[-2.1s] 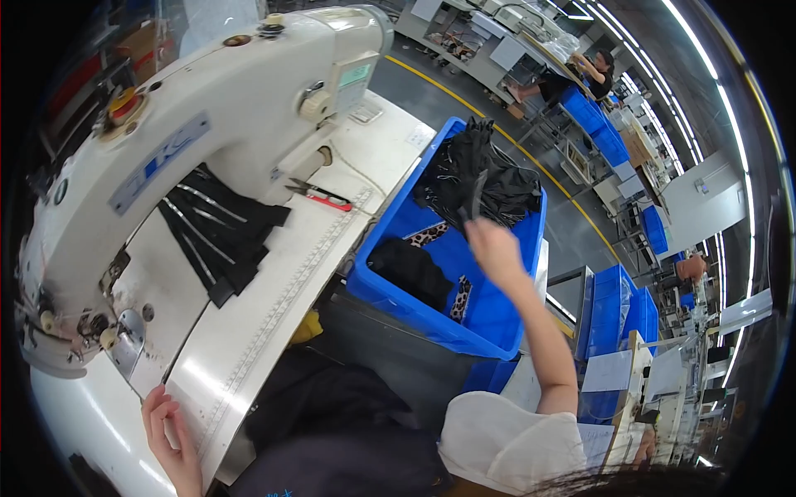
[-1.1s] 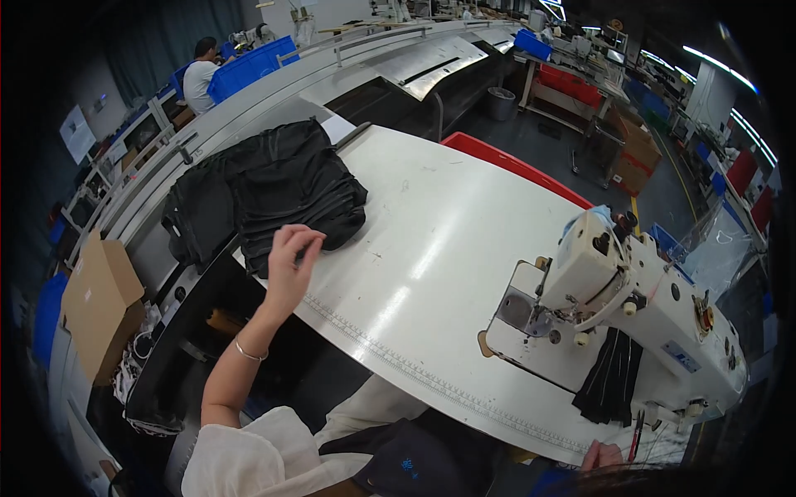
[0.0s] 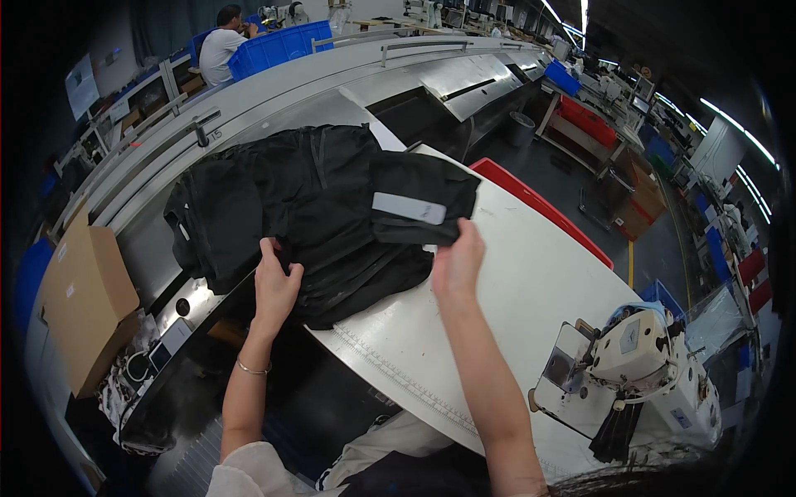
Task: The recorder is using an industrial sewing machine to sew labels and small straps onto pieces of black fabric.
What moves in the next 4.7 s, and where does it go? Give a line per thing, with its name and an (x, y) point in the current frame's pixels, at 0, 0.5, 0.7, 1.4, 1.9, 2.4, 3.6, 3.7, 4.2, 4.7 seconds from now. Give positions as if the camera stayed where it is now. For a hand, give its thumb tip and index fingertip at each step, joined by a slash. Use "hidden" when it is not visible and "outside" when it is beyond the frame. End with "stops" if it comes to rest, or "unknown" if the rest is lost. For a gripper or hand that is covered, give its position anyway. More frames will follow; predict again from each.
black fabric pouch with white label: (420, 199) (542, 342) (510, 369) (484, 357) (531, 389) (546, 393) (550, 380) stops
black zipper strip: hidden hidden hidden hidden hidden hidden (608, 426) (611, 426) (633, 496) (571, 471)
left hand: (294, 262)/(280, 244) (394, 298)/(400, 292) (506, 392)/(506, 382) (547, 327)/(554, 322) (551, 348)/(565, 338) (563, 346)/(574, 338) (587, 437)/(598, 432) (601, 418)/(616, 410) (621, 391)/(622, 383) (572, 467)/(583, 450)
right hand: (468, 218)/(459, 217) (485, 373)/(492, 367) (423, 424)/(430, 409) (482, 386)/(485, 361) (517, 448)/(519, 416) (529, 428)/(532, 405) (662, 364)/(660, 362) (663, 368)/(660, 366) (642, 477)/(632, 476) (572, 477)/(587, 460)

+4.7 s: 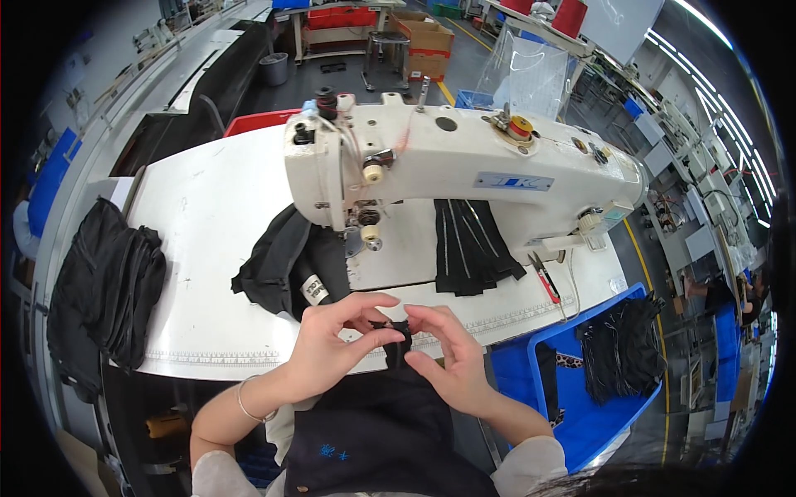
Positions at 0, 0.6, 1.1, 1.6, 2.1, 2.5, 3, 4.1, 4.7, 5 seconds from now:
black fabric pouch with white label: (292, 263) (292, 263) (292, 263) (297, 266) (268, 238) (252, 247) (254, 245) (231, 237) (237, 244) (239, 241)
black zipper strip: (396, 340) (362, 369) (351, 413) (366, 348) (356, 323) (356, 311) (359, 316) (348, 323) stops
left hand: (392, 336)/(393, 308) (334, 355)/(330, 345) (271, 411)/(265, 405) (343, 329)/(348, 304) (317, 275)/(314, 263) (320, 296)/(329, 273) (316, 296)/(328, 279) (312, 308)/(321, 295) (314, 301)/(326, 289) (324, 298)/(337, 280)
right hand: (407, 346)/(407, 316) (400, 357)/(396, 349) (455, 385)/(426, 379) (369, 363)/(358, 354) (370, 286)/(357, 262) (371, 303)/(360, 291) (376, 297)/(362, 283) (359, 307)/(353, 295) stops

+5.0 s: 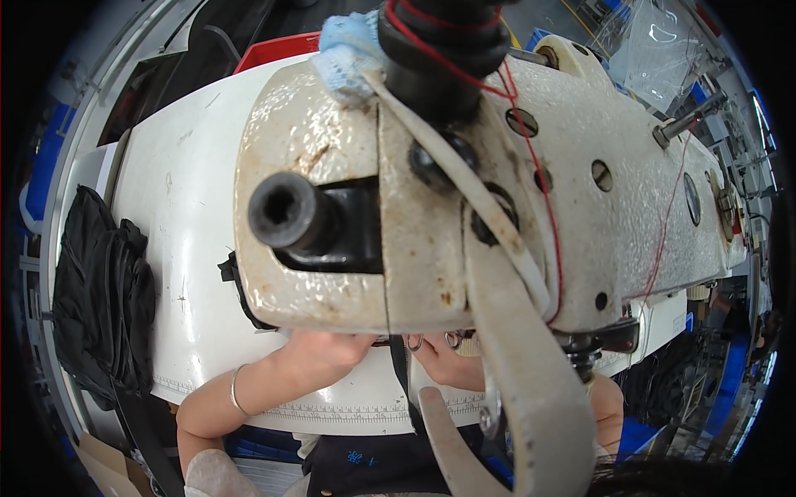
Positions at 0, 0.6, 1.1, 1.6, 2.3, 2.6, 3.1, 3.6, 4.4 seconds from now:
black fabric pouch with white label: (234, 276) (251, 266) (249, 266) (298, 273) (223, 266) (270, 326) (265, 328) (268, 326) (316, 343)
left hand: (366, 333)/(386, 312) (362, 322)/(380, 300) (364, 321)/(382, 297) (337, 335)/(345, 312) (334, 321)/(352, 289) (366, 351)/(386, 328) (361, 354)/(380, 330) (370, 337)/(384, 318) (342, 418)/(341, 412)
right hand: (412, 340)/(411, 319) (415, 341)/(390, 314) (446, 330)/(428, 313) (425, 323)/(397, 310) (423, 352)/(411, 334) (430, 361)/(418, 341) (424, 360)/(427, 349) (429, 354)/(422, 346) (403, 445)/(388, 396)

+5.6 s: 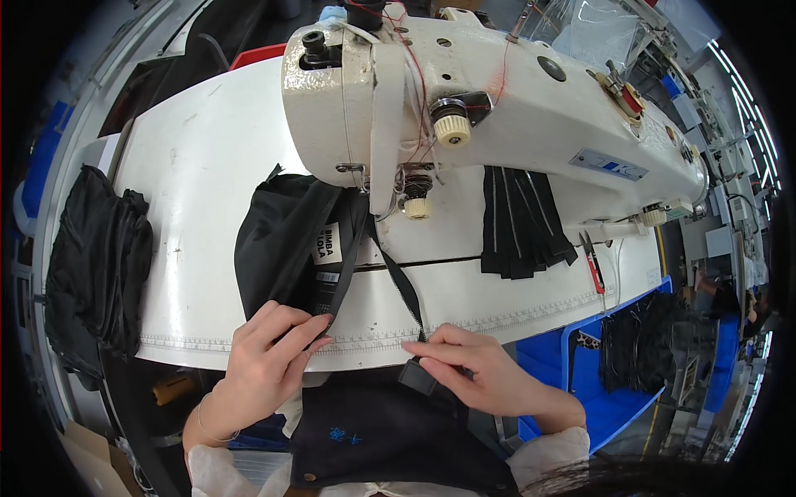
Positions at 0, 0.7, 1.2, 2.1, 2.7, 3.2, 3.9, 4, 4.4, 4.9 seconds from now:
black fabric pouch with white label: (296, 248) (298, 248) (300, 251) (302, 233) (306, 254) (292, 206) (306, 258) (304, 253) (314, 266) (302, 236)
black zipper strip: (403, 286) (414, 283) (378, 299) stops
left hand: (321, 343)/(325, 320) (323, 346)/(328, 322) (325, 348)/(332, 323) (321, 336)/(342, 312) (336, 360)/(354, 337) (283, 215)/(292, 220) (338, 364)/(353, 339) (326, 360)/(343, 332) (352, 362)/(367, 341) (272, 248)/(278, 246)
right hand: (425, 378)/(410, 343) (435, 334)/(449, 326) (392, 361)/(411, 345) (396, 376)/(386, 357) (401, 384)/(392, 360) stops

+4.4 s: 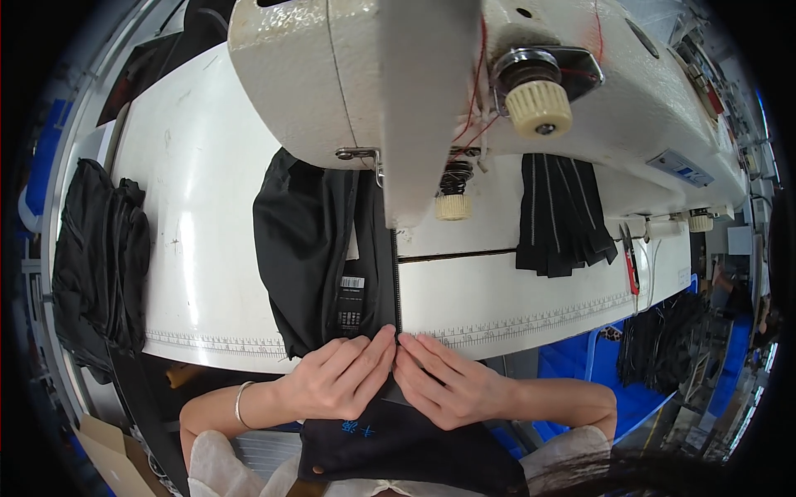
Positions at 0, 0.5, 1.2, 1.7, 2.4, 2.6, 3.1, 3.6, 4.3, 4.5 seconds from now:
black fabric pouch with white label: (323, 255) (305, 228) (292, 237) (287, 231) (278, 223) (299, 220) (319, 254) (323, 254) (316, 257) (302, 246)
black zipper strip: (394, 292) (391, 294) (388, 288) (395, 340) (388, 279) (394, 278) (393, 291) (396, 289) (396, 297) (391, 300)
left hand: (366, 362)/(383, 341) (269, 245)/(276, 241) (235, 237)/(235, 236) (245, 230)/(245, 230) (234, 243)/(232, 237) (330, 334)/(338, 322) (364, 360)/(372, 347) (368, 361)/(382, 339) (359, 362)/(371, 344) (342, 366)/(354, 343)
right hand: (418, 386)/(408, 364) (418, 385)/(407, 361) (420, 385)/(411, 361) (346, 266)/(338, 225) (372, 399)/(348, 377) (405, 374)/(399, 342) (420, 385)/(406, 357) (422, 387)/(409, 360) stops

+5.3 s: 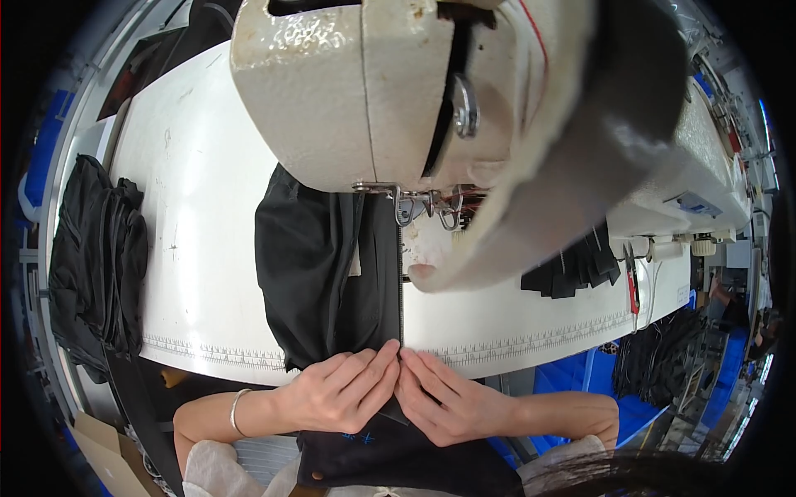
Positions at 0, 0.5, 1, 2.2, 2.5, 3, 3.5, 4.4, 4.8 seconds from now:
black fabric pouch with white label: (326, 271) (328, 279) (288, 252) (368, 277) (366, 275) (283, 229) (266, 119) (235, 264) (223, 270)
black zipper strip: (399, 304) (400, 297) (391, 296) (397, 285) (394, 283) (415, 281) (450, 333) (383, 312) (372, 301)
left hand: (368, 377)/(385, 357) (368, 378)/(388, 358) (359, 278)/(385, 257) (342, 275)/(376, 244) (342, 276)/(373, 249) (345, 275)/(375, 246) (352, 211)/(359, 199) (297, 309)/(293, 269) (345, 264)/(344, 235)
right hand: (423, 408)/(413, 377) (425, 406)/(410, 374) (417, 298)/(418, 284) (418, 304)/(421, 288) (416, 295)/(410, 280) (423, 269)/(429, 258) (424, 251)/(412, 218) (350, 240)/(341, 249) (373, 282)/(355, 267)

